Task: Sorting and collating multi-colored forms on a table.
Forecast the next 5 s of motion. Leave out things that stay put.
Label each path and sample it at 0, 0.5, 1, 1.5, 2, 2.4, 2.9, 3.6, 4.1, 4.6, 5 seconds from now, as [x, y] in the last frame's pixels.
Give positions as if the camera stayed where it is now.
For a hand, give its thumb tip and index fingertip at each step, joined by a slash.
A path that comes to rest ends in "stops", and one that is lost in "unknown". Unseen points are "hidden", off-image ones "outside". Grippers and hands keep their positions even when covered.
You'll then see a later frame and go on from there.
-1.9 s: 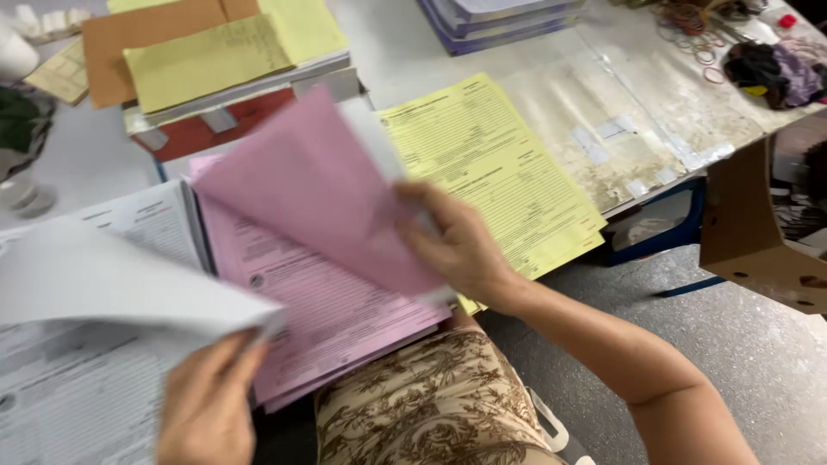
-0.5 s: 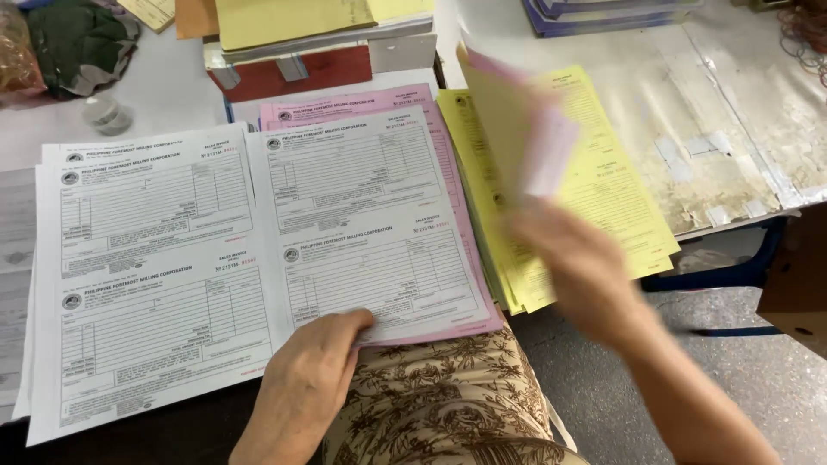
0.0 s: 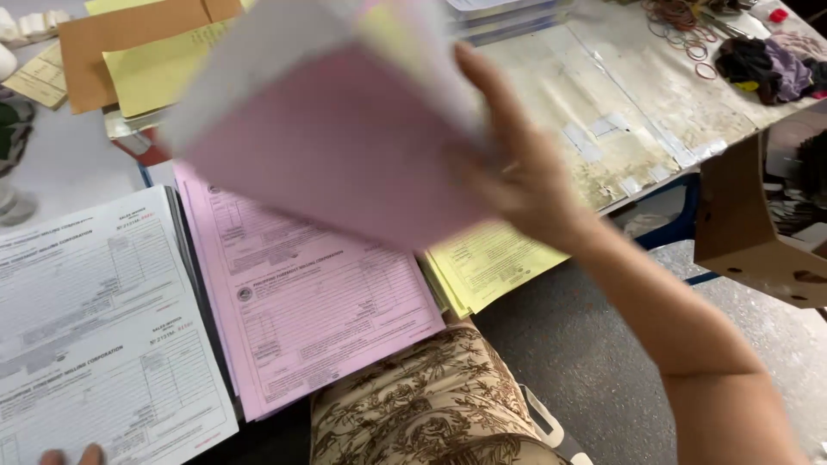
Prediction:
bundle of collated white, pink and yellow forms: [329, 129] [501, 173] [489, 167] [507, 183] [304, 262] [303, 143] [494, 186] [531, 152] [5, 321] [89, 132] [367, 240]
white form sheet: [90, 336] [93, 332] [274, 273] [299, 269] hidden hidden hidden hidden hidden hidden hidden
white form sheet: hidden hidden [75, 354] [75, 354] [75, 354] [75, 354] [91, 342] [75, 352] hidden hidden hidden
white form sheet: hidden hidden hidden hidden hidden hidden hidden hidden hidden [69, 344] outside
left hand: [63, 425]/[59, 393] outside/[90, 462] [315, 382]/[318, 352] [321, 387]/[315, 376] [318, 409]/[315, 373] [155, 435]/[119, 373] outside outside outside [89, 463]/[82, 451] [47, 415]/[40, 388]
right hand: [451, 150]/[443, 59] [566, 259]/[541, 262] [554, 272]/[541, 257] [563, 250]/[560, 241] [337, 407]/[353, 360] [408, 179]/[376, 149] [557, 300]/[572, 281] [593, 186]/[589, 178] outside/[128, 421] [178, 127]/[78, 123] [419, 360]/[412, 335]

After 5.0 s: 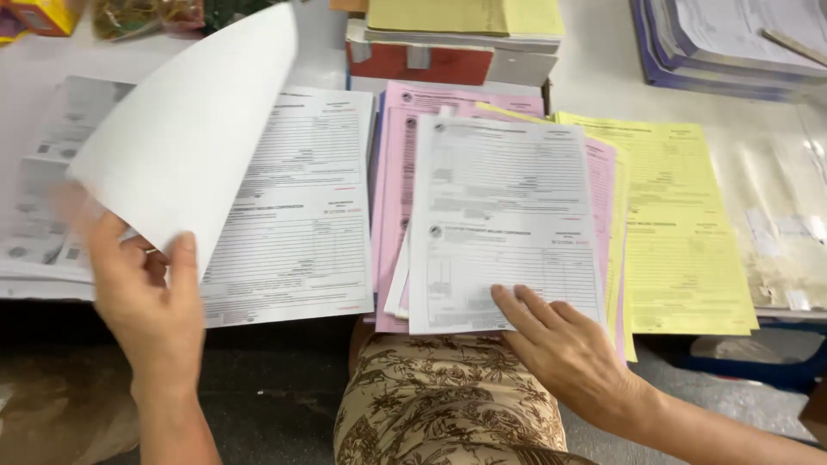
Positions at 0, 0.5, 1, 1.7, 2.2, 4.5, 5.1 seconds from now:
bundle of collated white, pink and yellow forms: [510, 222] [487, 199] outside [652, 208] [792, 127] [672, 205] [659, 200]
white form sheet: [194, 149] [229, 151] [425, 209] [445, 133] [578, 206] hidden hidden
pink form sheet: hidden hidden [515, 188] [434, 197] [553, 204] hidden hidden
white form sheet: hidden hidden hidden hidden hidden [355, 183] [419, 197]
pink form sheet: hidden hidden hidden hidden hidden [497, 206] [500, 244]
left hand: [220, 250]/[228, 226] [235, 254]/[248, 233] [451, 324]/[459, 312] [408, 246]/[404, 232] [574, 302]/[605, 292] [428, 288]/[445, 271] [447, 309]/[433, 298]
right hand: [516, 348]/[517, 323] [522, 304]/[525, 301] [739, 244]/[735, 211] [664, 328]/[672, 316] outside [714, 265]/[718, 252] [693, 255]/[696, 240]

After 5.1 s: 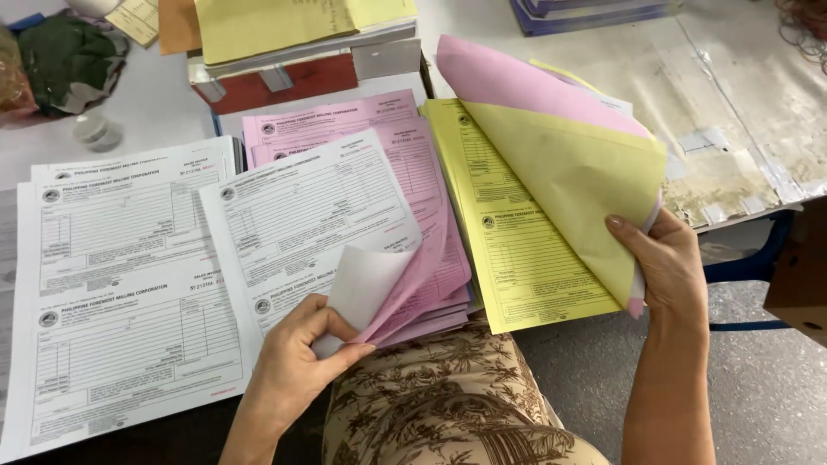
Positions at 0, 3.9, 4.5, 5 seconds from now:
bundle of collated white, pink and yellow forms: [569, 168] [569, 171] [547, 181] [533, 171]
white form sheet: hidden [98, 268] [299, 240] [296, 224]
pink form sheet: hidden [402, 228] [402, 228] [387, 251]
left hand: [368, 348]/[353, 339] [126, 369]/[153, 346] [367, 365]/[369, 331] [335, 334]/[328, 330]
right hand: [613, 220]/[616, 200] [619, 234]/[618, 227] [591, 229]/[595, 213] [583, 223]/[582, 208]

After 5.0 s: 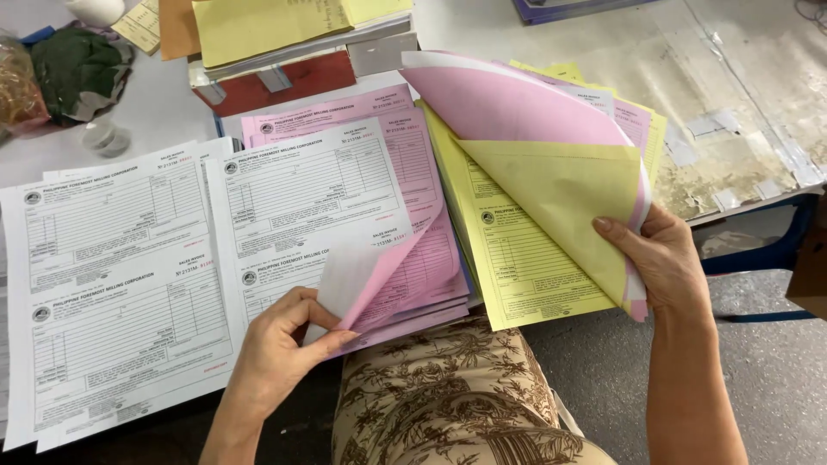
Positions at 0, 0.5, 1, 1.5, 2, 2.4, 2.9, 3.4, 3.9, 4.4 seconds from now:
bundle of collated white, pink and yellow forms: [549, 168] [614, 145] [535, 138] [523, 160] [580, 162] [560, 150] [562, 172] [553, 168] [633, 110] [513, 159]
white form sheet: [310, 226] [242, 293] [453, 282] [410, 206] hidden hidden hidden hidden hidden hidden
pink form sheet: [401, 252] [274, 195] hidden hidden hidden hidden hidden hidden hidden hidden
white form sheet: [123, 297] [123, 297] [123, 297] [123, 297] [123, 297] [126, 285] [230, 264] [292, 239] [331, 172] hidden
pink form sheet: hidden [345, 242] [345, 242] [345, 242] [345, 242] [345, 242] [345, 242] [410, 245] [393, 192] hidden
left hand: [349, 336]/[343, 331] [296, 287]/[273, 266] [508, 310]/[539, 282] [559, 277]/[518, 273] [192, 379]/[196, 316] [148, 390]/[145, 377] [347, 364]/[351, 332] [351, 338]/[346, 331] [400, 301]/[407, 273] [515, 288]/[519, 292]
right hand: [602, 220]/[601, 205] [660, 172]/[737, 93] [587, 231]/[593, 191] [599, 248]/[574, 202] [631, 232]/[632, 224] [589, 215]/[593, 211] [628, 225]/[630, 217] [622, 225]/[621, 204] [715, 122]/[723, 62] [566, 236]/[562, 223]

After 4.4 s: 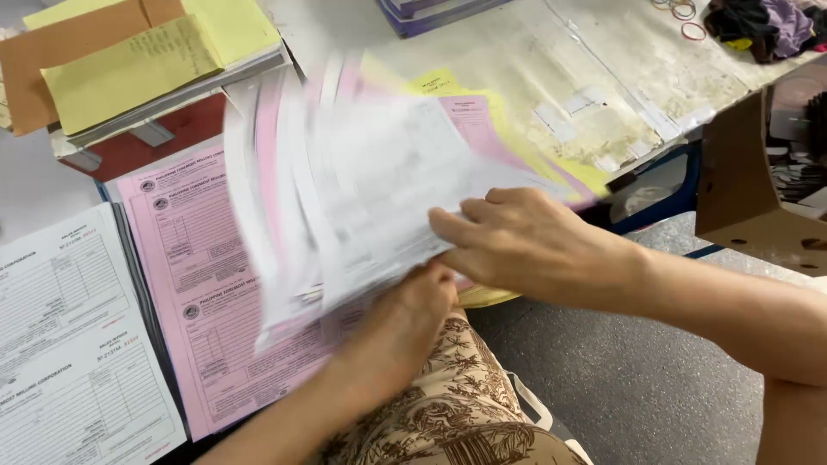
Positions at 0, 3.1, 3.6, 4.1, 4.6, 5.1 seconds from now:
bundle of collated white, pink and yellow forms: [388, 181] hidden [471, 162] [448, 164] [455, 70] [396, 198]
white form sheet: hidden outside [201, 305] [153, 296] [263, 251] [273, 259]
pink form sheet: hidden [356, 237] [356, 237] [296, 290] [336, 151] hidden
left hand: [431, 301]/[436, 304] outside [282, 403]/[289, 377] [236, 376]/[229, 397] [359, 320]/[389, 287] [440, 301]/[440, 293]

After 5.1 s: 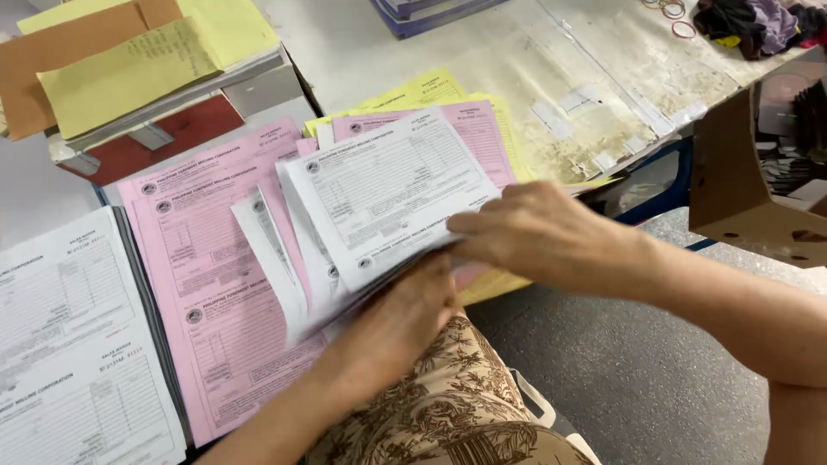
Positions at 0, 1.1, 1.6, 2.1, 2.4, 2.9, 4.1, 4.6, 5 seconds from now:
bundle of collated white, pink and yellow forms: [401, 200] hidden hidden [482, 157] [469, 166] [450, 158] [383, 173] [372, 80] [351, 151]
white form sheet: [65, 355] [30, 353] [86, 346] [197, 298] [263, 286] [203, 250] hidden hidden hidden
pink form sheet: [213, 304] [213, 304] [213, 304] [213, 304] [213, 304] [247, 293] hidden hidden hidden
left hand: [446, 302]/[446, 295] outside outside [222, 393]/[235, 363] [301, 394]/[300, 378] [227, 370]/[224, 377] [431, 242]/[415, 244] [282, 234]/[256, 198] [58, 227]/[173, 201]

